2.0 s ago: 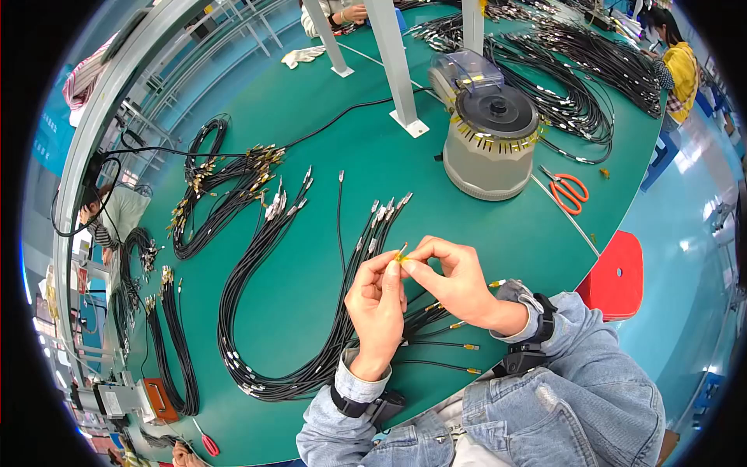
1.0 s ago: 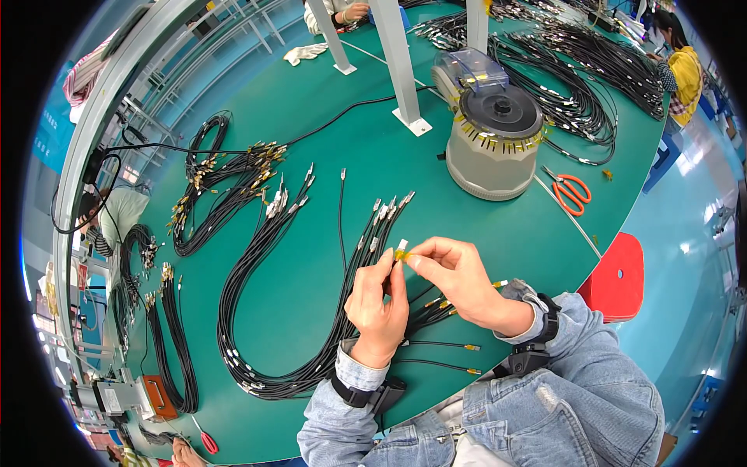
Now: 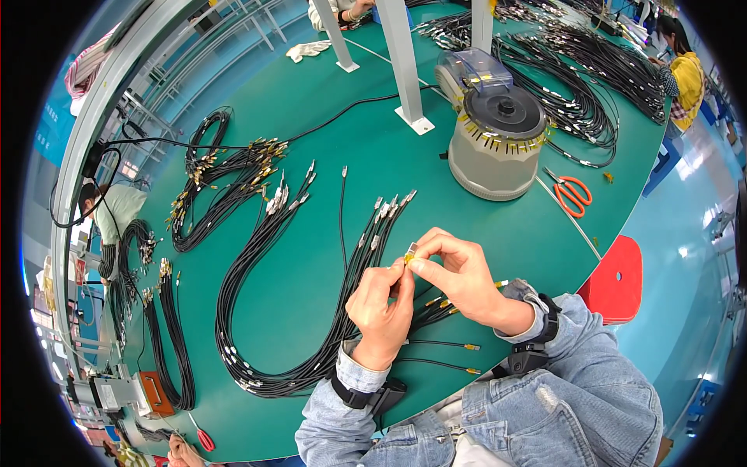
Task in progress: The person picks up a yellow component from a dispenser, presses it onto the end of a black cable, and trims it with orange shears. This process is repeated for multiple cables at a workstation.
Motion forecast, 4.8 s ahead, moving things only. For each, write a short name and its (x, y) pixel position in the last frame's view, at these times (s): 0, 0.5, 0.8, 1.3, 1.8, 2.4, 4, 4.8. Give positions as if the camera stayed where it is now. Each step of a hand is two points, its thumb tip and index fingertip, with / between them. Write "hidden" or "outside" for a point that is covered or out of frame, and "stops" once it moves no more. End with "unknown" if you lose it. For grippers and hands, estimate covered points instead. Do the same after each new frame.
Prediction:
black cable with silver connector: (412, 249) (411, 249) (411, 248) (413, 247) (407, 247) (403, 245) (409, 253) (410, 266)
left hand: (406, 266)/(401, 267) (405, 266)/(400, 267) (405, 266)/(400, 267) (404, 267)/(401, 250) (400, 265)/(396, 249) (399, 261)/(394, 250) (395, 262)/(409, 280) unknown

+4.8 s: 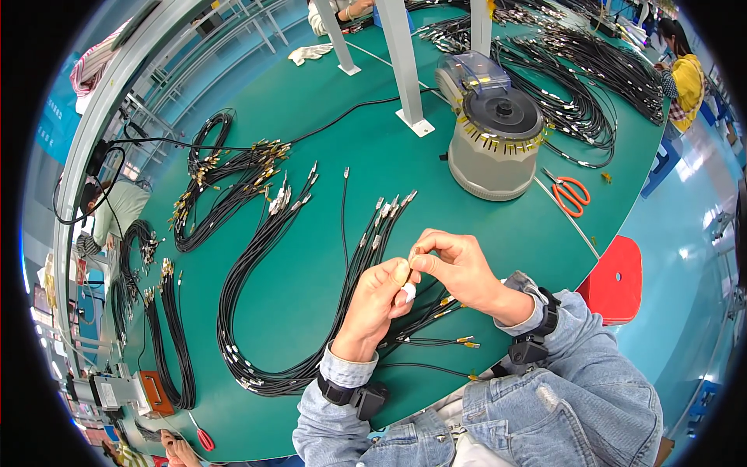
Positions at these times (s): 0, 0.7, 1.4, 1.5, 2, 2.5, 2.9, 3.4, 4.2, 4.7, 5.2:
black cable with silver connector: (411, 264) (419, 249) (431, 234) (431, 234) (431, 234) (431, 234) hidden hidden hidden hidden hidden
black cable with silver connector: hidden hidden hidden hidden hidden (359, 205) (404, 219) (415, 234) (419, 236) stops
small yellow tape strip: (409, 269) (418, 254) (429, 243) (429, 243) (429, 243) (429, 243) hidden hidden hidden hidden hidden
small yellow tape strip: hidden hidden (542, 120) (541, 117) (515, 150) (447, 208) (422, 240) (414, 244) stops
right hand: (415, 260)/(412, 265) (429, 233)/(419, 241) (544, 113)/(544, 119) (547, 108)/(546, 114) (529, 145)/(523, 152) (457, 206)/(455, 210) (431, 243)/(433, 244) (421, 254)/(425, 249) stops

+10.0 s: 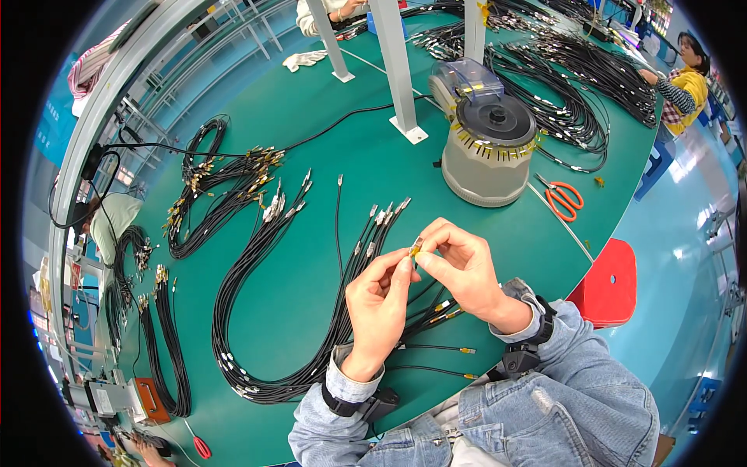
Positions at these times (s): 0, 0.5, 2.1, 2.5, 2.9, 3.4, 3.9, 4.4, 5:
orange-handled shears: (559, 197) (559, 197) (559, 197) (559, 197) (559, 197) (555, 197) (555, 197) (559, 243) (469, 300)
black cable with silver connector: (418, 243) (417, 243) (411, 255) (411, 257) (416, 255) (422, 259) (411, 259) (415, 262) (421, 266)
small yellow tape strip: (414, 250) (415, 250) (409, 251) (410, 254) (416, 253) (419, 265) (405, 267) (410, 269) (417, 275)
left hand: (409, 264)/(412, 251) (407, 264)/(411, 251) (407, 267)/(402, 261) (409, 267)/(404, 261) (411, 267)/(408, 262) (413, 274)/(412, 273) (403, 276)/(398, 272) (405, 278)/(404, 278) (410, 283)/(407, 282)
right hand: (421, 262)/(424, 259) (421, 262)/(424, 259) (417, 253)/(416, 244) (419, 256)/(417, 247) (427, 249)/(424, 244) (561, 191)/(560, 184) (560, 204)/(559, 185) (554, 250)/(544, 202) (474, 304)/(452, 269)

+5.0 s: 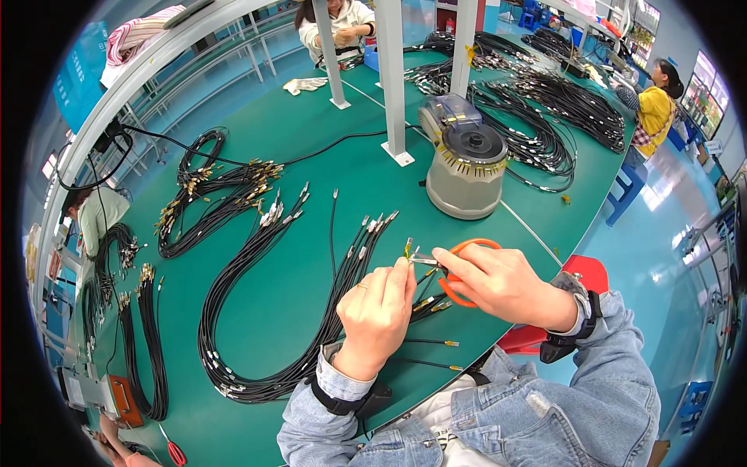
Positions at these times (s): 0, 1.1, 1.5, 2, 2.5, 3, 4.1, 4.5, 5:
orange-handled shears: (458, 267) (460, 269) (459, 266) (461, 260) (473, 243) (507, 236) (511, 229) stops
black cable with silver connector: (414, 252) (414, 253) (416, 253) (420, 260) (412, 253) (394, 243) (387, 240) (389, 245) (391, 246)
small yellow tape strip: (411, 259) (410, 260) (413, 261) (418, 266) (408, 259) (392, 250) (384, 248) (385, 252) (387, 254)
left hand: (404, 269)/(403, 263) (403, 269)/(404, 265) (409, 271)/(405, 266) (416, 274)/(413, 273) (408, 269)/(403, 268) (387, 257)/(390, 260) (381, 251)/(382, 251) (382, 255)/(379, 254) (385, 254)/(386, 261)
right hand: (458, 288)/(441, 252) (459, 285)/(445, 253) (462, 281)/(443, 251) (459, 278)/(447, 245) (463, 250)/(460, 220) (505, 239)/(502, 228) (399, 249)/(398, 252) (396, 255)/(395, 256) (397, 256)/(397, 256)

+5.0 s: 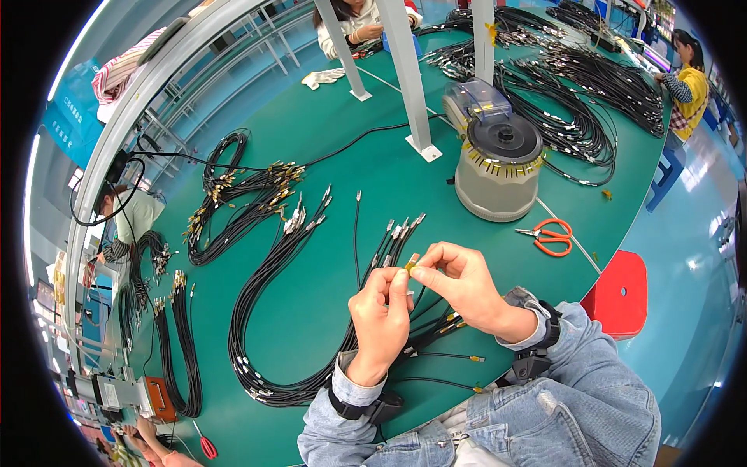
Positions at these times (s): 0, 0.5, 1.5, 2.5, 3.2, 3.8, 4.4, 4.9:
black cable with silver connector: (414, 258) (417, 260) (416, 262) (461, 280) (461, 280) (461, 280) hidden hidden
black cable with silver connector: hidden hidden hidden hidden (396, 232) (408, 212) (414, 235) (417, 245)
small yellow tape strip: (410, 266) (413, 268) (414, 267) (456, 284) (456, 284) (456, 284) hidden hidden
small yellow tape strip: hidden hidden hidden (540, 147) (467, 207) (435, 238) (422, 249) (416, 256)
left hand: (404, 273)/(407, 278) (407, 276)/(414, 279) (404, 270)/(423, 282) (407, 271)/(403, 265) (389, 281)/(379, 274) (390, 264)/(385, 264) (408, 251)/(413, 244) (412, 265)/(413, 250)
right hand: (417, 274)/(417, 274) (419, 274)/(421, 274) (420, 259)/(413, 264) (545, 143)/(544, 150) (480, 208)/(478, 210) (443, 239)/(443, 244) (435, 254)/(434, 255) (421, 266)/(423, 262)

